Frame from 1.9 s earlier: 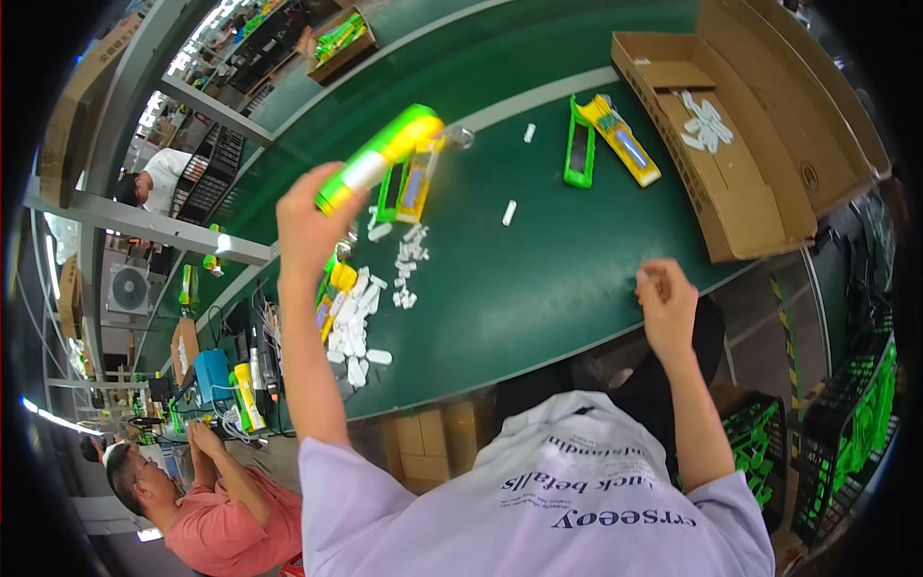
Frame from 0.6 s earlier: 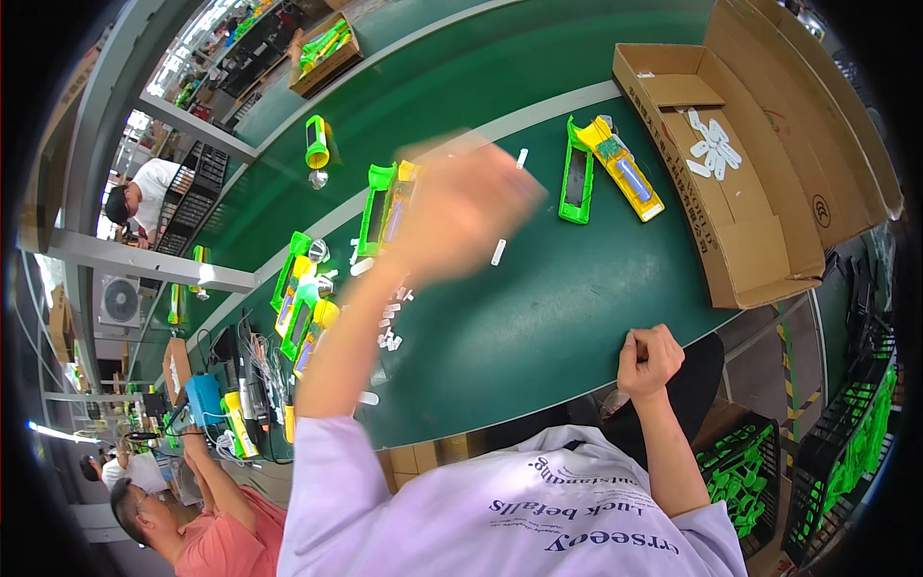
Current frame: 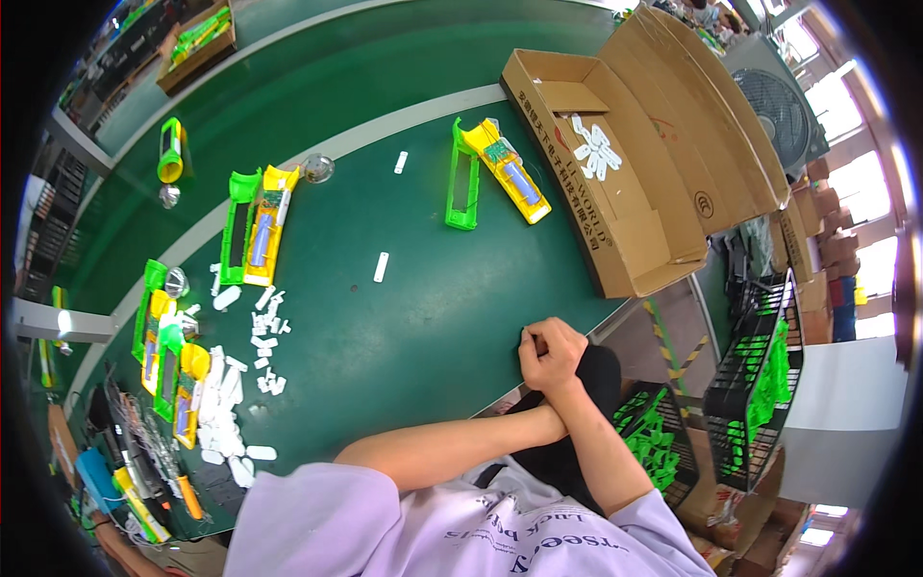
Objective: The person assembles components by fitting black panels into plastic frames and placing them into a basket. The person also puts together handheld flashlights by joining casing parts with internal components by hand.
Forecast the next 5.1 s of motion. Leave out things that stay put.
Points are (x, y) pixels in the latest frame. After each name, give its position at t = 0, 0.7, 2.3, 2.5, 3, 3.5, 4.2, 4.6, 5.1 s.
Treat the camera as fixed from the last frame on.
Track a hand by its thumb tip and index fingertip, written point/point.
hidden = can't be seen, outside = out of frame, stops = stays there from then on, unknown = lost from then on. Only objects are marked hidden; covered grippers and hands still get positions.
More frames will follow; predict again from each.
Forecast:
green plastic frame: hidden hidden hidden hidden (780, 359) (795, 344) (666, 333) (667, 336) (673, 312)
left hand: (563, 428)/(570, 419) (558, 415)/(567, 397) (626, 399)/(646, 391) (625, 371)/(641, 363) (627, 377)/(632, 369) (677, 364)/(684, 342) (666, 328)/(665, 339) (667, 333)/(664, 343) (667, 313)/(664, 314)
right hand: (528, 335)/(530, 336) (530, 373)/(532, 366) (762, 389)/(771, 389) (762, 386)/(773, 384) (777, 374)/(778, 380) (783, 358)/(784, 360) (704, 257)/(701, 264) (693, 242)/(694, 249) (713, 277)/(717, 276)

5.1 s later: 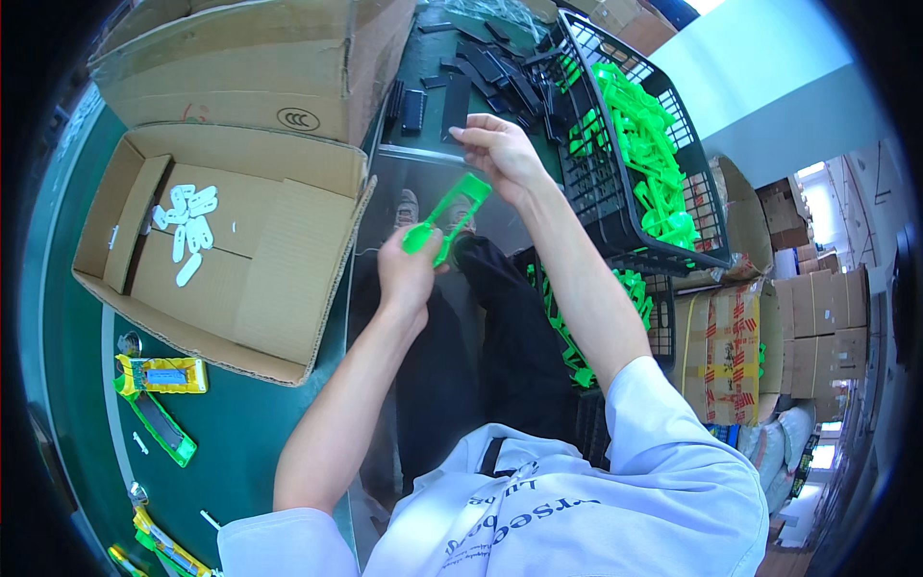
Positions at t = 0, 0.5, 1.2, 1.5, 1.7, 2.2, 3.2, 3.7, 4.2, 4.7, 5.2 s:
green plastic frame: (448, 218) (449, 223) (459, 209) (463, 214) (462, 219) (467, 231) (477, 243) (501, 261) hidden hidden hidden
black rectangular panel: (456, 107) (472, 167) (479, 198) (476, 202) (475, 209) (475, 227) (485, 242) (509, 262) hidden hidden hidden
green plastic frame: hidden hidden hidden hidden hidden hidden hidden hidden hidden (654, 225) (634, 187)
left hand: (440, 230)/(442, 230) (431, 228)/(438, 214) (438, 232)/(444, 216) (445, 235)/(447, 223) (441, 239)/(442, 227) (438, 241)/(440, 232) (463, 248)/(452, 247) (467, 244)/(458, 227) (460, 241)/(461, 246) (465, 252)/(467, 256) (465, 233)/(481, 234)
right hand: (456, 131)/(463, 121) (459, 191)/(493, 146) (487, 189)/(502, 172) (484, 191)/(502, 173) (483, 202)/(498, 188) (510, 216)/(532, 210) (513, 246)/(527, 234) (548, 283)/(560, 246) (680, 229)/(686, 243) (664, 230)/(663, 222) (605, 169)/(572, 154)

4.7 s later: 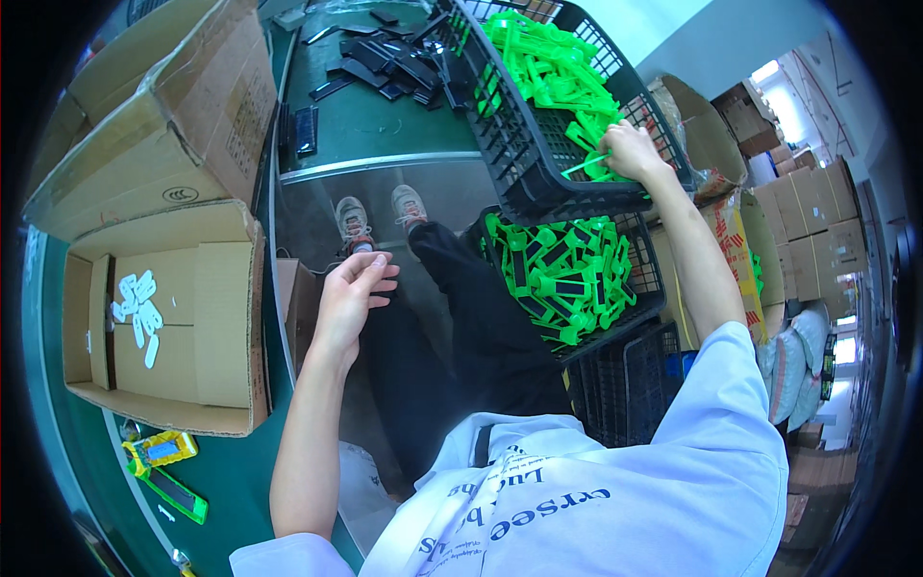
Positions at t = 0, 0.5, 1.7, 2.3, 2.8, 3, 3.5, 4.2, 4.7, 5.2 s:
green plastic frame: (597, 163) (534, 132) (366, 229) (375, 228) (381, 228) (380, 226) (379, 228) (378, 225) (377, 224) (364, 213)
black rectangular panel: hidden hidden hidden hidden hidden hidden (379, 119) (384, 123) (377, 115) (385, 186)
small stack of black panels: (286, 130) (286, 130) (289, 133) (332, 119) stops
left hand: (382, 256)/(391, 258) (368, 241)/(393, 233) (357, 257)/(365, 252) (360, 256)/(366, 250) stops
right hand: (609, 165)/(606, 157) (489, 125)/(456, 120) (276, 123)/(309, 117) (328, 106)/(356, 94) (358, 111)/(386, 97) (368, 114)/(397, 96) (373, 114)/(393, 107) (364, 116)/(383, 110) (373, 106)/(383, 93) (388, 173)/(398, 139)

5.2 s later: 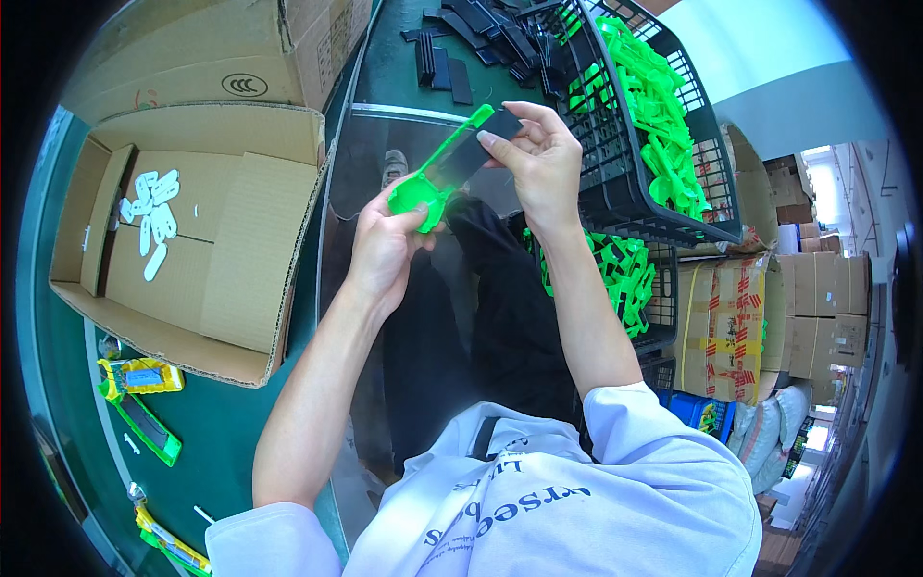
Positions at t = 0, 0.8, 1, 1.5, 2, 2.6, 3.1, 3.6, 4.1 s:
green plastic frame: (441, 170) (451, 176) (454, 174) (456, 176) (454, 179) (456, 192) (473, 222) (494, 239) (496, 246)
black rectangular panel: (473, 149) (466, 160) (467, 161) (471, 160) (475, 165) (465, 186) (480, 221) (498, 238) (502, 245)
left hand: (427, 204)/(432, 177) (434, 210)/(438, 183) (436, 207)/(438, 186) (437, 208)/(438, 184) (441, 211)/(439, 186) (433, 224)/(432, 209) (445, 243)/(448, 225) (475, 241)/(465, 238) (478, 248)/(466, 245)
right hand: (482, 137)/(499, 106) (472, 151)/(493, 122) (475, 151)/(498, 126) (483, 150)/(510, 122) (489, 154)/(506, 131) (492, 169)/(512, 147) (521, 216)/(536, 205) (526, 237)/(554, 233) (531, 247)/(553, 243)

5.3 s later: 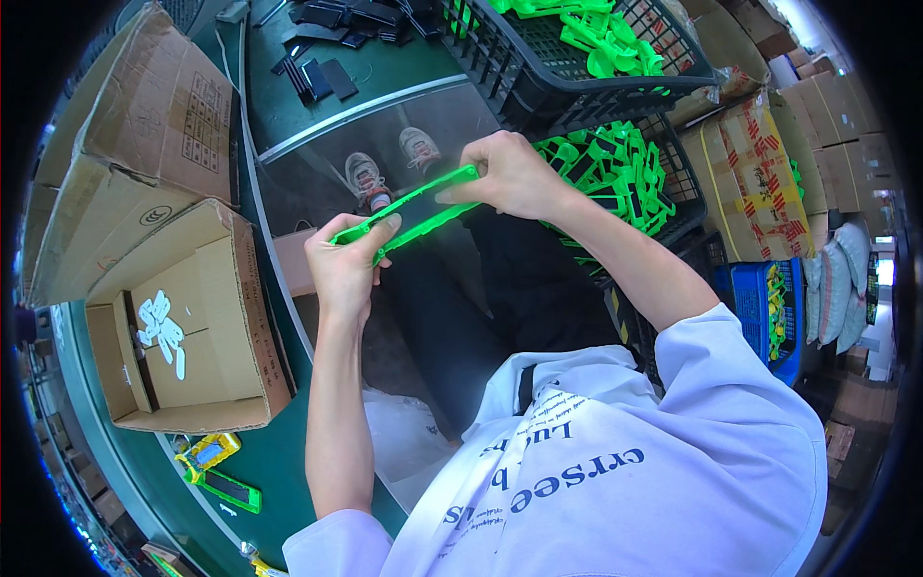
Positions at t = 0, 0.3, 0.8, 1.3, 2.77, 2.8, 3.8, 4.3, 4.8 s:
green plastic frame: hidden hidden hidden (606, 50) (386, 216) (388, 213) (355, 206) (346, 199) (351, 201)
black rectangular panel: (339, 79) (339, 79) (339, 79) (339, 79) (342, 72) (345, 74) (397, 162) stops
left hand: (395, 219)/(381, 228) (388, 218)/(372, 228) (377, 201)/(379, 201) (396, 217)/(400, 215) (339, 200)/(375, 200) (342, 200)/(376, 200) (360, 195)/(367, 197) (358, 199)/(356, 193) (358, 199)/(359, 192)
right hand: (449, 199)/(473, 186) (459, 210)/(444, 149) (619, 176)/(662, 173) (628, 54)/(628, 47) (347, 94)/(361, 77) (351, 89)/(362, 76) (388, 167)/(385, 156) (383, 159)/(384, 153) (388, 159)/(388, 148)

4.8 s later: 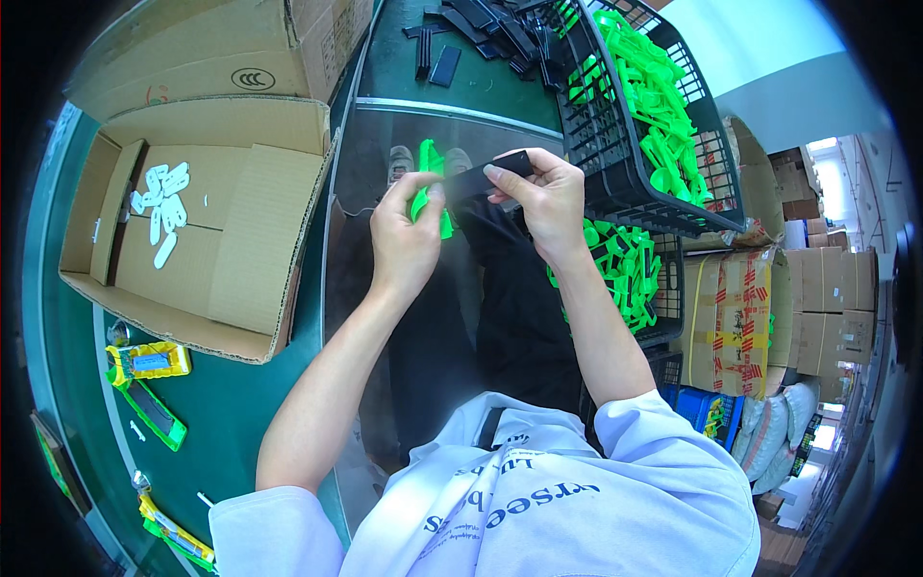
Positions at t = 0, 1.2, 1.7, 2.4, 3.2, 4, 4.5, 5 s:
green plastic frame: (430, 188) (423, 169) (451, 184) (477, 191) (474, 200) (470, 198) (480, 214) (502, 244)
black rectangular panel: (486, 176) (496, 185) (506, 186) (504, 185) (488, 194) (485, 202) (494, 212) (513, 242)
left hand: (439, 190)/(439, 184) (438, 182)/(435, 170) (435, 193)/(437, 178) (456, 214)/(460, 192) (450, 215)/(455, 195) (450, 219)/(453, 199) (456, 233)/(459, 216) (464, 245)/(469, 232)
right hand: (490, 171)/(493, 162) (510, 179)/(510, 176) (519, 179)/(524, 167) (516, 177)/(536, 159) (504, 183)/(528, 165) (508, 194)/(519, 186) (515, 197)/(527, 188) (534, 243)/(546, 249)

